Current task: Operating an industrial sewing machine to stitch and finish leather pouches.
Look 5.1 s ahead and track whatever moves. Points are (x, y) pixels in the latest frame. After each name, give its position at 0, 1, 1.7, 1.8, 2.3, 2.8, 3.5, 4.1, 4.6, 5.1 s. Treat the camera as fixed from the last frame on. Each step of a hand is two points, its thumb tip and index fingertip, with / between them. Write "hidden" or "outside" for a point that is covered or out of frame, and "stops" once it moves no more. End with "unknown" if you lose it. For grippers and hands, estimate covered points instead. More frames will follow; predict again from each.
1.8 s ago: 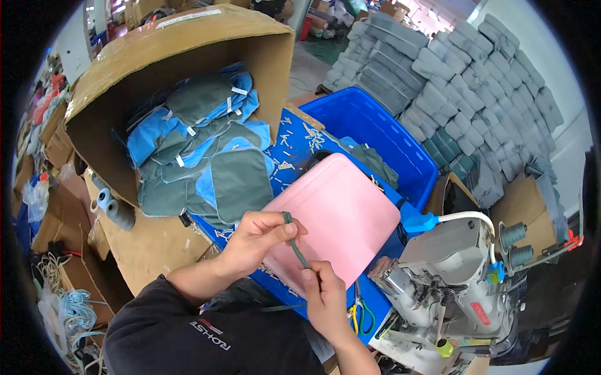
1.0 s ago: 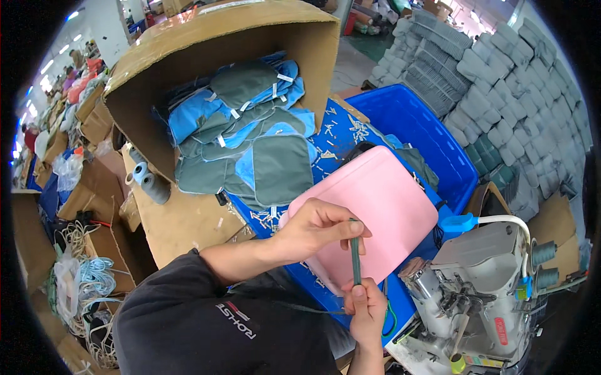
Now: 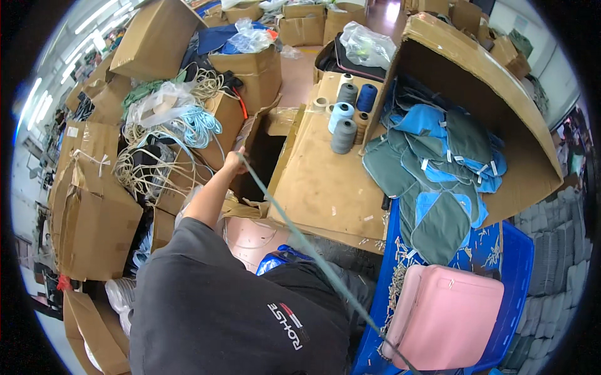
long dark green piping strip: (315, 255) (304, 167) (420, 347) (417, 361) (422, 372) (415, 366) (413, 366) (412, 371) (409, 371) outside
green and blue fabric pouch panel: (439, 228) (439, 228) (439, 228) (439, 228) (439, 228) (440, 230) (495, 259) (477, 298) (455, 362) (441, 367)
left hand: (244, 145)/(247, 157) (395, 308)/(415, 292) (434, 341)/(425, 344) (440, 355)/(429, 356) (435, 368)/(429, 367) (401, 242)/(427, 229) (524, 230)/(521, 232) (521, 297)/(531, 291) (480, 363)/(484, 360) (465, 367)/(468, 365)
right hand: outside (418, 308)/(407, 312) (397, 363)/(390, 359) (397, 370)/(388, 365) (406, 374)/(410, 372) (407, 367)/(406, 367) (400, 371)/(404, 370) outside outside outside

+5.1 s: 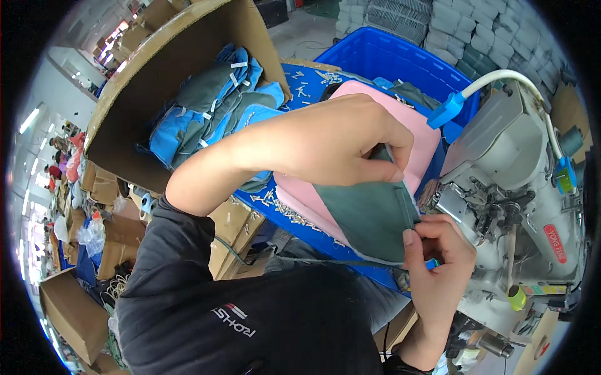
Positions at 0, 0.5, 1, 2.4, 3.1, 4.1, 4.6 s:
long dark green piping strip: (406, 214) (406, 222) (407, 220) (424, 234) (424, 234) (400, 245) (399, 253)
green and blue fabric pouch panel: (368, 214) (371, 224) (371, 224) (381, 210) (387, 193) (397, 169) (397, 165)
left hand: (384, 179)/(383, 172) (387, 201)/(396, 187) (392, 203)/(396, 195) (430, 179)/(441, 175) (442, 168)/(455, 162) (402, 232)/(422, 223) (403, 234)/(421, 225)
right hand: (409, 233)/(418, 234) (408, 242)/(418, 242) (405, 232)/(417, 225) (427, 216)/(419, 225) (434, 200)/(424, 210) (419, 249)/(413, 246) (415, 223)/(415, 223)

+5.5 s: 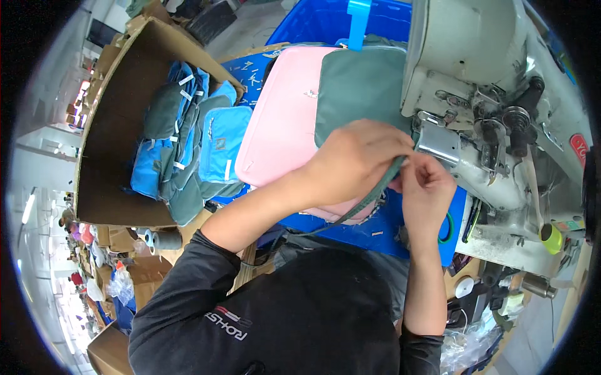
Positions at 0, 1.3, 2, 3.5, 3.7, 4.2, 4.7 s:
long dark green piping strip: (376, 192) (382, 207) (385, 202) (393, 212) (393, 205) (389, 194) (387, 197)
green and blue fabric pouch panel: (364, 98) (339, 136) (344, 132) (345, 129) (347, 121) (347, 114) (349, 112)
left hand: (389, 161)/(407, 155) (389, 175)/(409, 165) (395, 181)/(410, 164) (398, 190)/(411, 173) (397, 182)/(410, 164) (394, 176)/(408, 161) (392, 172)/(407, 162)
right hand: (405, 157)/(401, 156) (413, 159)/(408, 163) (416, 166)/(409, 174) (409, 175)/(407, 177) (411, 165)/(408, 165) (406, 167)/(404, 170) (406, 165)/(404, 161)

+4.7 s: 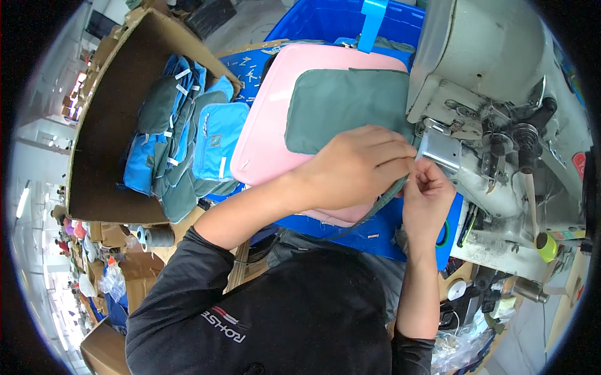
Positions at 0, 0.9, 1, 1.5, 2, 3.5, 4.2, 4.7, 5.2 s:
long dark green piping strip: (385, 200) (382, 199) (377, 193) (385, 209) (390, 205) (391, 219) (387, 217) (388, 210) (377, 200)
green and blue fabric pouch panel: (349, 112) (341, 117) (345, 112) (350, 147) (356, 155) (362, 123) (366, 104) stops
left hand: (392, 175)/(408, 166) (391, 171)/(407, 163) (390, 164)/(407, 158) (387, 186)/(411, 174) (387, 182)/(413, 171) (397, 199)/(413, 182) (396, 199)/(408, 184) (382, 193)/(394, 162) (392, 182)/(408, 165)
right hand: (405, 168)/(403, 164) (402, 166)/(399, 166) (399, 166)/(397, 167) (414, 165)/(408, 163) (403, 177)/(401, 182) (417, 168)/(420, 160) (420, 173)/(415, 169) (353, 253)/(346, 249) (397, 171)/(396, 172)

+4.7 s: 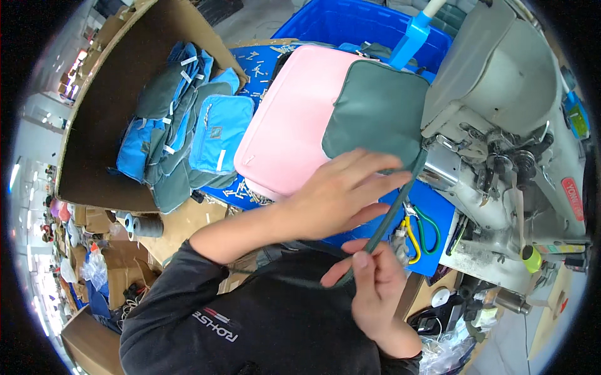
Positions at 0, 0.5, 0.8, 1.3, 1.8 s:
long dark green piping strip: (390, 216) (376, 205) (376, 211) (364, 195) (371, 202)
green and blue fabric pouch panel: (377, 114) (379, 113) (376, 109) (378, 106) (357, 114)
left hand: (382, 199)/(398, 171) (393, 189)/(409, 175) (390, 188)/(406, 178) (387, 170)/(406, 166) (391, 180)/(405, 173)
right hand: (354, 254)/(347, 250) (395, 180)/(395, 180) (397, 178)/(396, 176) (386, 172)/(384, 181) (399, 173)/(394, 178)

